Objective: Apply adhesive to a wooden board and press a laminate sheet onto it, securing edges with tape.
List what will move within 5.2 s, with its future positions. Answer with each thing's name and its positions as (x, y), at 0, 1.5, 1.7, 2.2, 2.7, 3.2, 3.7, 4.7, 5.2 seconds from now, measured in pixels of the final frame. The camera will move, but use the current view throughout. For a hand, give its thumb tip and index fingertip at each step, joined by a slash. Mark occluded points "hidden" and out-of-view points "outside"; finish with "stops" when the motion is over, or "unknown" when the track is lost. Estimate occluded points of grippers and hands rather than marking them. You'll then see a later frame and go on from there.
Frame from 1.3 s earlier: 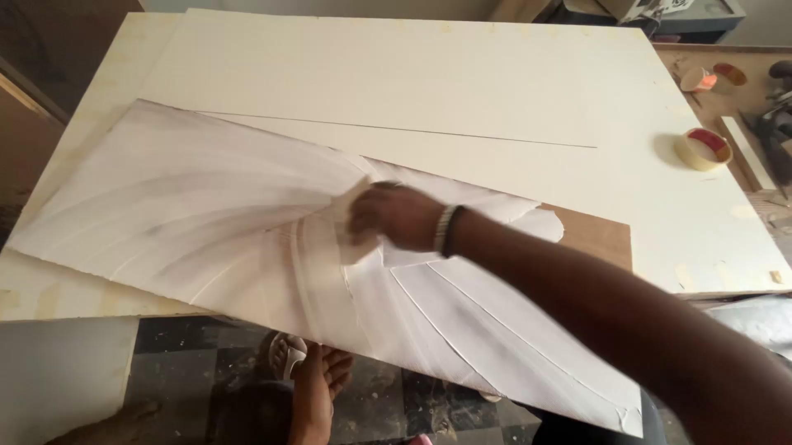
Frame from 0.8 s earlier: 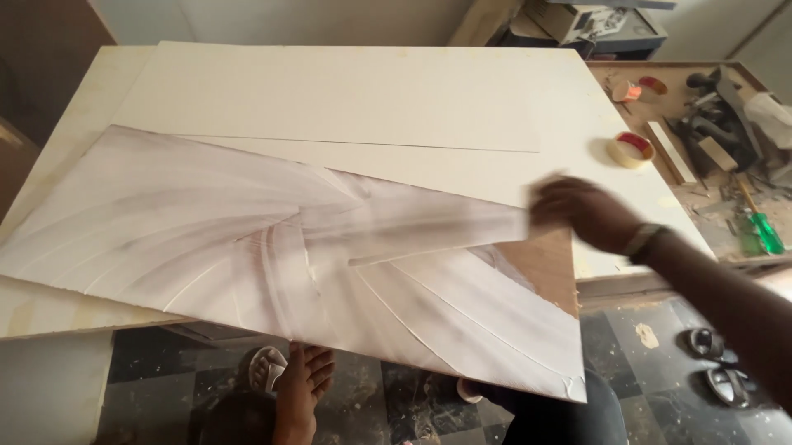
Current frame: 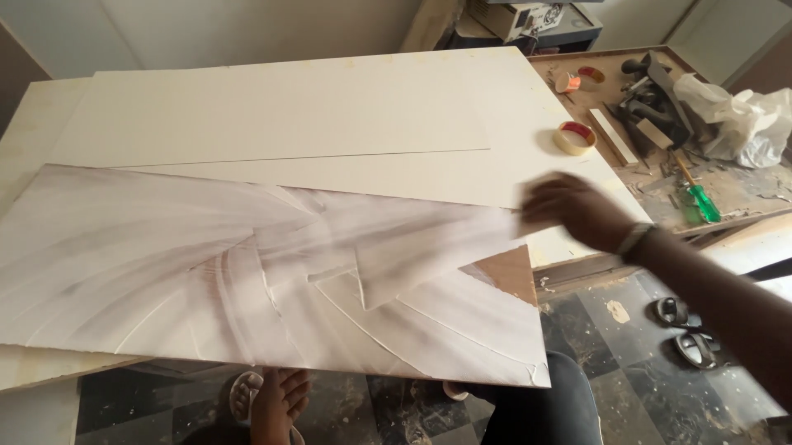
flat glue spreader: (530, 208) (566, 260) (445, 255) (579, 261) (518, 271) (442, 242) (568, 311) (432, 237) (600, 436)
left hand: (267, 359)/(298, 369) (247, 378)/(275, 385) (254, 374)/(284, 380) (239, 375)/(274, 376) (250, 373)/(282, 377) (263, 372)/(290, 378) (239, 384)/(277, 382) (249, 384)/(279, 384) (256, 375)/(294, 371)
right hand: (551, 206)/(526, 225) (580, 264)/(544, 266) (465, 256)/(442, 270) (601, 272)/(565, 273) (534, 284)/(501, 288) (470, 241)/(446, 241) (591, 322)/(564, 312) (450, 240)/(433, 235) outside/(586, 406)

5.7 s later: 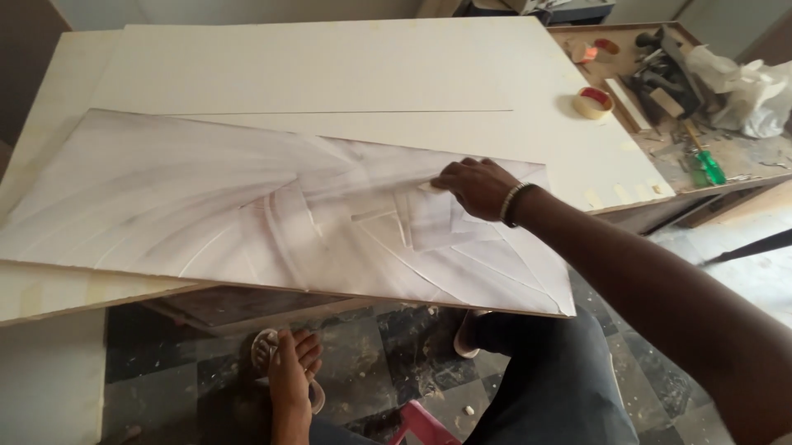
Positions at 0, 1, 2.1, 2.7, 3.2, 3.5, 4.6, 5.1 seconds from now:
flat glue spreader: (434, 184) (425, 204) (474, 309) (276, 182) (511, 378) (418, 279) (236, 202) (320, 235)
left hand: (282, 330)/(306, 333) (274, 339)/(304, 338) (289, 323)/(314, 319) (287, 324)/(311, 329) (308, 305)/(341, 313) (302, 303)/(336, 300) (278, 318)/(312, 312) (249, 326)/(290, 315)
right hand: (454, 190)/(435, 184) (439, 208)/(425, 207) (501, 308)/(464, 292) (299, 175)/(276, 184) (532, 386)/(511, 368) (437, 282)/(412, 277) (260, 201)/(248, 203) (384, 325)/(349, 302)

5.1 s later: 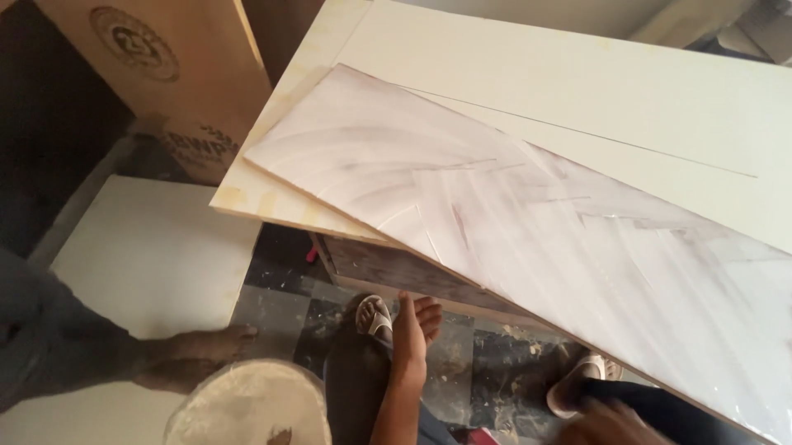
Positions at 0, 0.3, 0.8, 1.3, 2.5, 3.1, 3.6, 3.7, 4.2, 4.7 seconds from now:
flat glue spreader: (518, 242) (570, 288) (661, 335) (709, 313) (696, 244) outside (747, 300) (773, 373) (696, 223) (462, 208)
left hand: (402, 295)/(434, 301) (408, 299)/(437, 304) (420, 299)/(449, 306) (438, 302)/(469, 313) (391, 310)/(424, 321) (457, 304)/(480, 321) (395, 302)/(421, 315) (415, 300)/(440, 309) (462, 287)/(479, 298) (401, 280)/(435, 277)
right hand: (552, 364)/(519, 322) (600, 301)/(559, 285) (686, 346)/(648, 330) (729, 325)/(688, 310) (716, 251)/(683, 240) outside (782, 323)/(734, 297) outside/(764, 358) (694, 228)/(695, 232) (468, 221)/(476, 219)

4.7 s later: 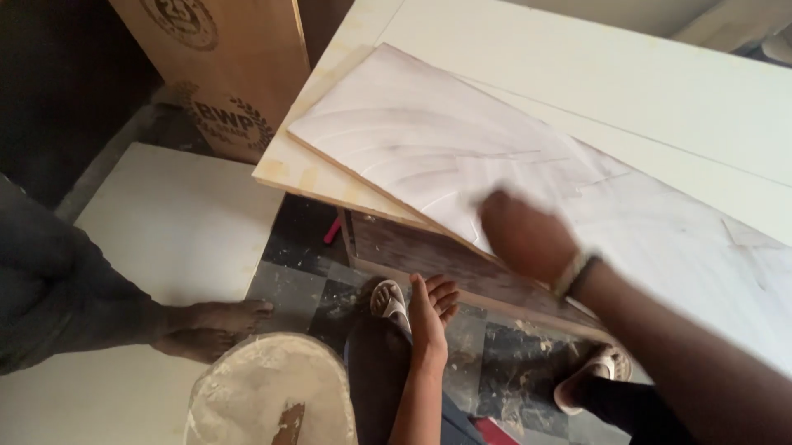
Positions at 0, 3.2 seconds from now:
flat glue spreader: (483, 210) outside
left hand: (413, 278)/(446, 278) (425, 310)/(444, 313)
right hand: (488, 223)/(495, 221) outside

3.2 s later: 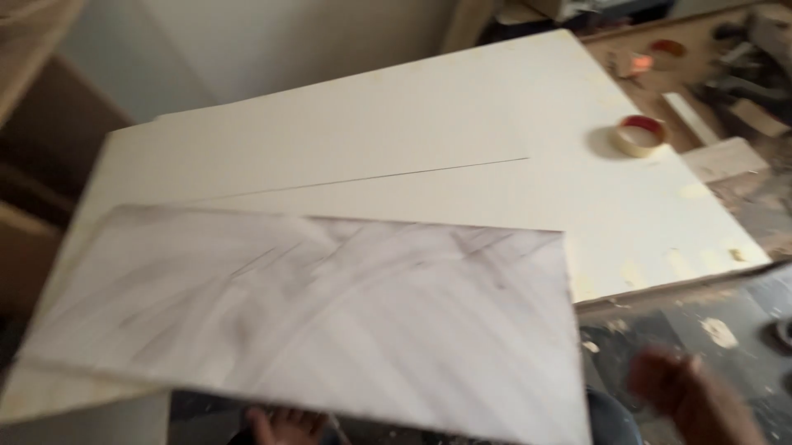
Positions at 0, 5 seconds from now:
long wooden board: (316, 315) (295, 361)
white laminate sheet: (334, 130) (283, 379)
right hand: (695, 356)/(648, 357) (651, 360)/(666, 332)

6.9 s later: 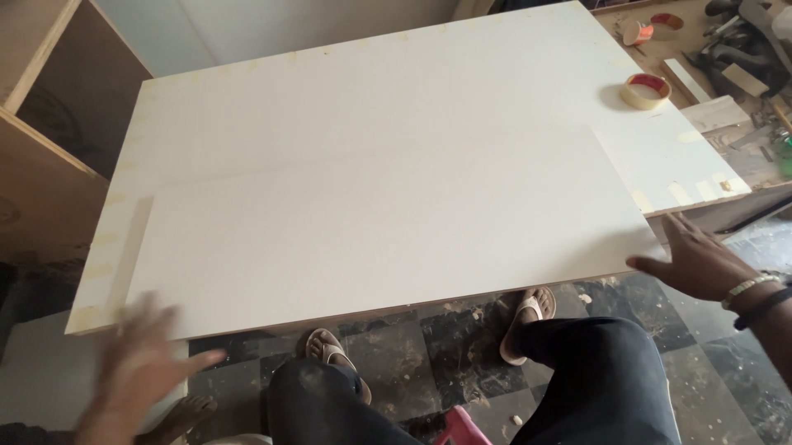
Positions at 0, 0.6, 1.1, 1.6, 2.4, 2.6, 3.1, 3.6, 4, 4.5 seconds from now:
left hand: (217, 351)/(174, 308) (352, 215)/(312, 186) (415, 194)/(384, 166) (294, 214)/(241, 200) (395, 246)/(356, 211) (291, 246)/(245, 223) (385, 247)/(341, 215) (394, 244)/(344, 212) (501, 264)/(454, 221) (283, 192)/(224, 181)
right hand: (625, 267)/(648, 231) (476, 191)/(494, 154) (423, 202)/(426, 166) (502, 191)/(520, 159) (424, 266)/(419, 226) (529, 211)/(547, 175) (449, 245)/(456, 205) (443, 237)/(451, 200) (504, 236)/(507, 196) (570, 201)/(592, 165)

